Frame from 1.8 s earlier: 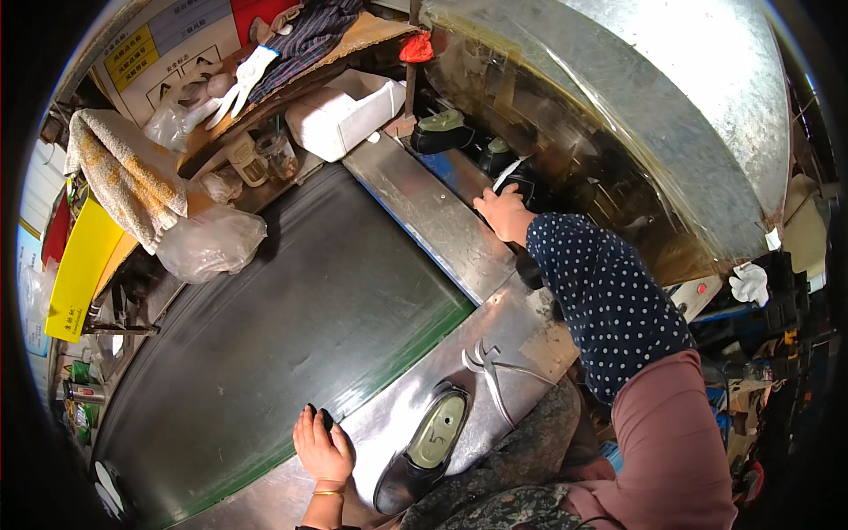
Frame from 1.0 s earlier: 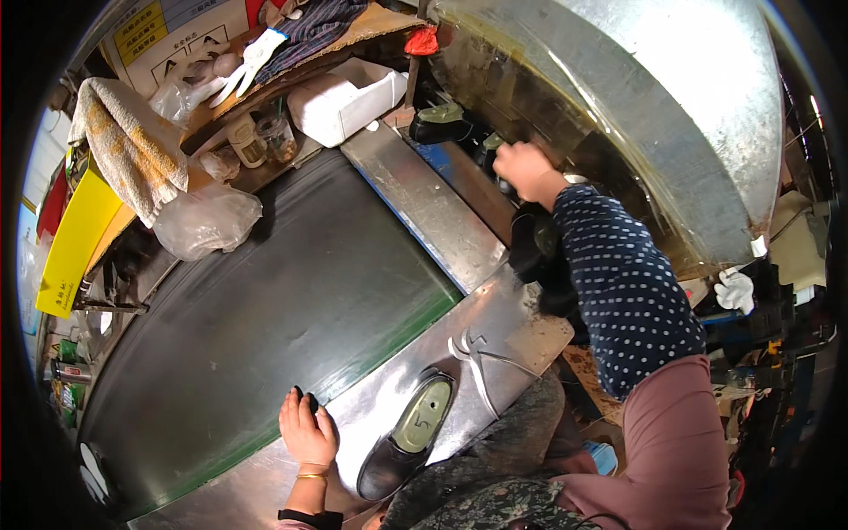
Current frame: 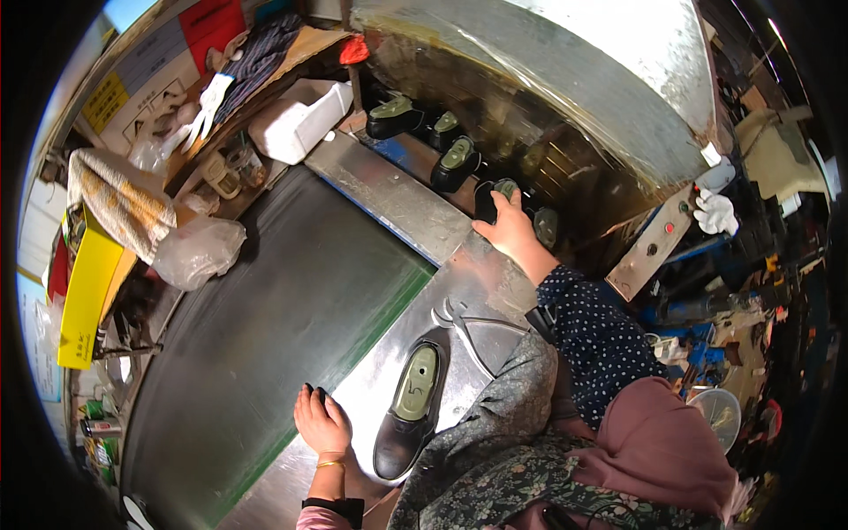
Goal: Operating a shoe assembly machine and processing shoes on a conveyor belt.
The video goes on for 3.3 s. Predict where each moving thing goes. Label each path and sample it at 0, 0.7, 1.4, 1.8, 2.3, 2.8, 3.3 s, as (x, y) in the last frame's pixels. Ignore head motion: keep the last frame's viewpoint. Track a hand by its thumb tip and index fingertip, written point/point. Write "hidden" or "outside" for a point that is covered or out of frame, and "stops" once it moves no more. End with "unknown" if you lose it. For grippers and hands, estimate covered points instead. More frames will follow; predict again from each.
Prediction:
black leather shoe on green last: (409, 408) (409, 408) (547, 388) (754, 332) (757, 325) (757, 320) (763, 295)
left hand: (327, 401)/(316, 392) (346, 415)/(338, 400) (530, 418)/(524, 388) (512, 439)/(516, 424) (509, 428)/(513, 418) (507, 419)/(511, 413) (504, 407)/(507, 404)
right hand: (477, 226)/(491, 194) (515, 413)/(511, 404) (575, 437)/(561, 373) (739, 346)/(758, 327) (743, 334)/(760, 312) (739, 328)/(758, 305) (751, 300)/(764, 279)

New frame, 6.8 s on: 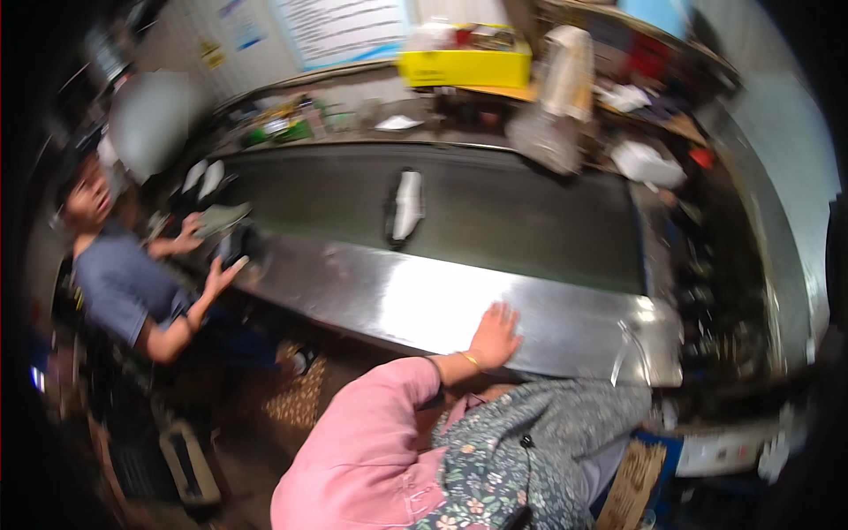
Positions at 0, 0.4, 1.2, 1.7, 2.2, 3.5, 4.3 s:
black leather shoe on green last: hidden (693, 422) (572, 450) (730, 384) (692, 330) hidden hidden
left hand: (518, 338)/(514, 312) (643, 375)/(644, 376) (596, 396)/(605, 383) (565, 323)/(575, 306) (553, 322)/(567, 305) (581, 325)/(589, 305) (581, 324)/(588, 305)
right hand: (739, 493)/(759, 492) (643, 469)/(695, 457) (607, 486)/(596, 465) (736, 405)/(731, 400) (695, 341)/(698, 343) (620, 384)/(622, 379) (620, 384)/(621, 380)

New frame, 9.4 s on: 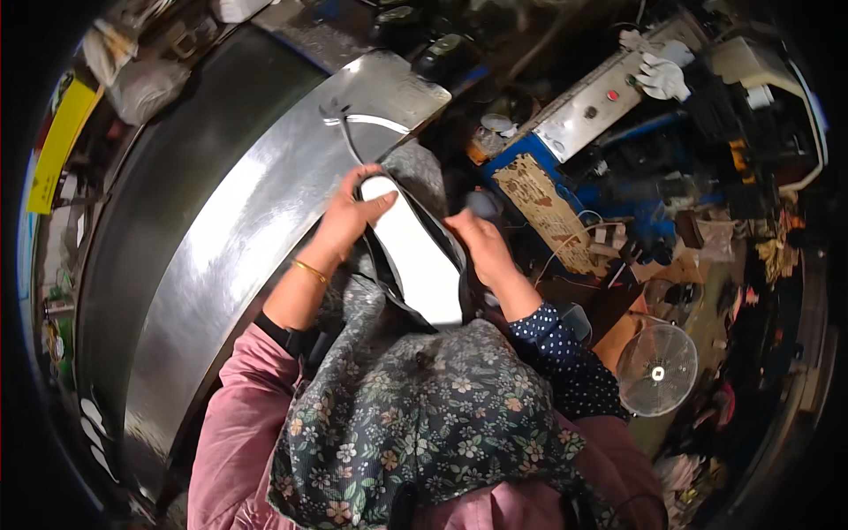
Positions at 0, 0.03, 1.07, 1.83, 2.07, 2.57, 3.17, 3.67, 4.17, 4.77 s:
black shoe with white insole: (413, 252) (409, 259) (408, 257) (363, 257) (379, 234) (771, 218) (784, 249) (801, 205) (766, 185) (777, 175)
left hand: (395, 197)/(386, 173) (396, 204)/(386, 179) (343, 174)/(368, 166) (349, 184)/(378, 187) (339, 179)/(378, 174) (401, 251)/(406, 214) (397, 247)/(401, 212) (395, 241)/(392, 210) (413, 242)/(414, 211) (395, 245)/(400, 218)
right hand: (442, 224)/(430, 229) (445, 223)/(427, 230) (425, 232)/(421, 218) (409, 214)/(412, 188) (423, 274)/(432, 198) (693, 235)/(728, 214) (708, 227)/(734, 207) (679, 177)/(713, 163) (716, 160)/(745, 151) (712, 173)/(733, 169)

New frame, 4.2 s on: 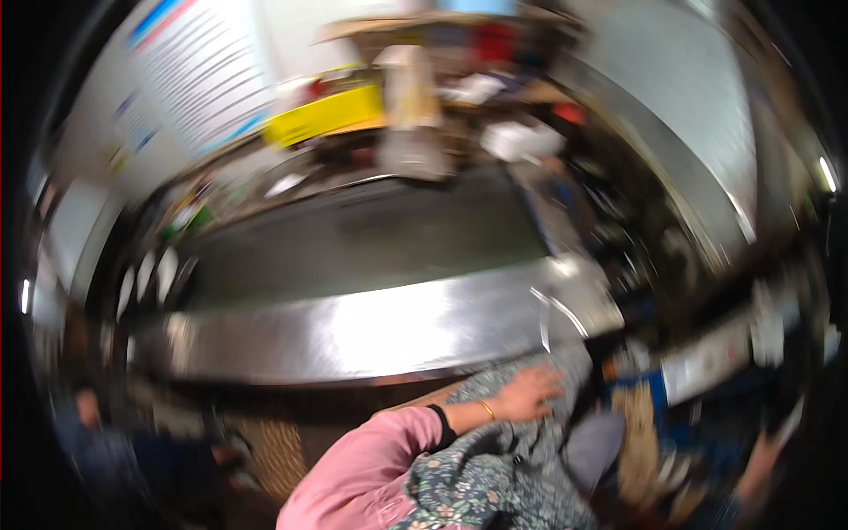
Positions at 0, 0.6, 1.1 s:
right hand: (775, 417)/(798, 406) (770, 428)/(788, 424) (770, 430)/(790, 425)

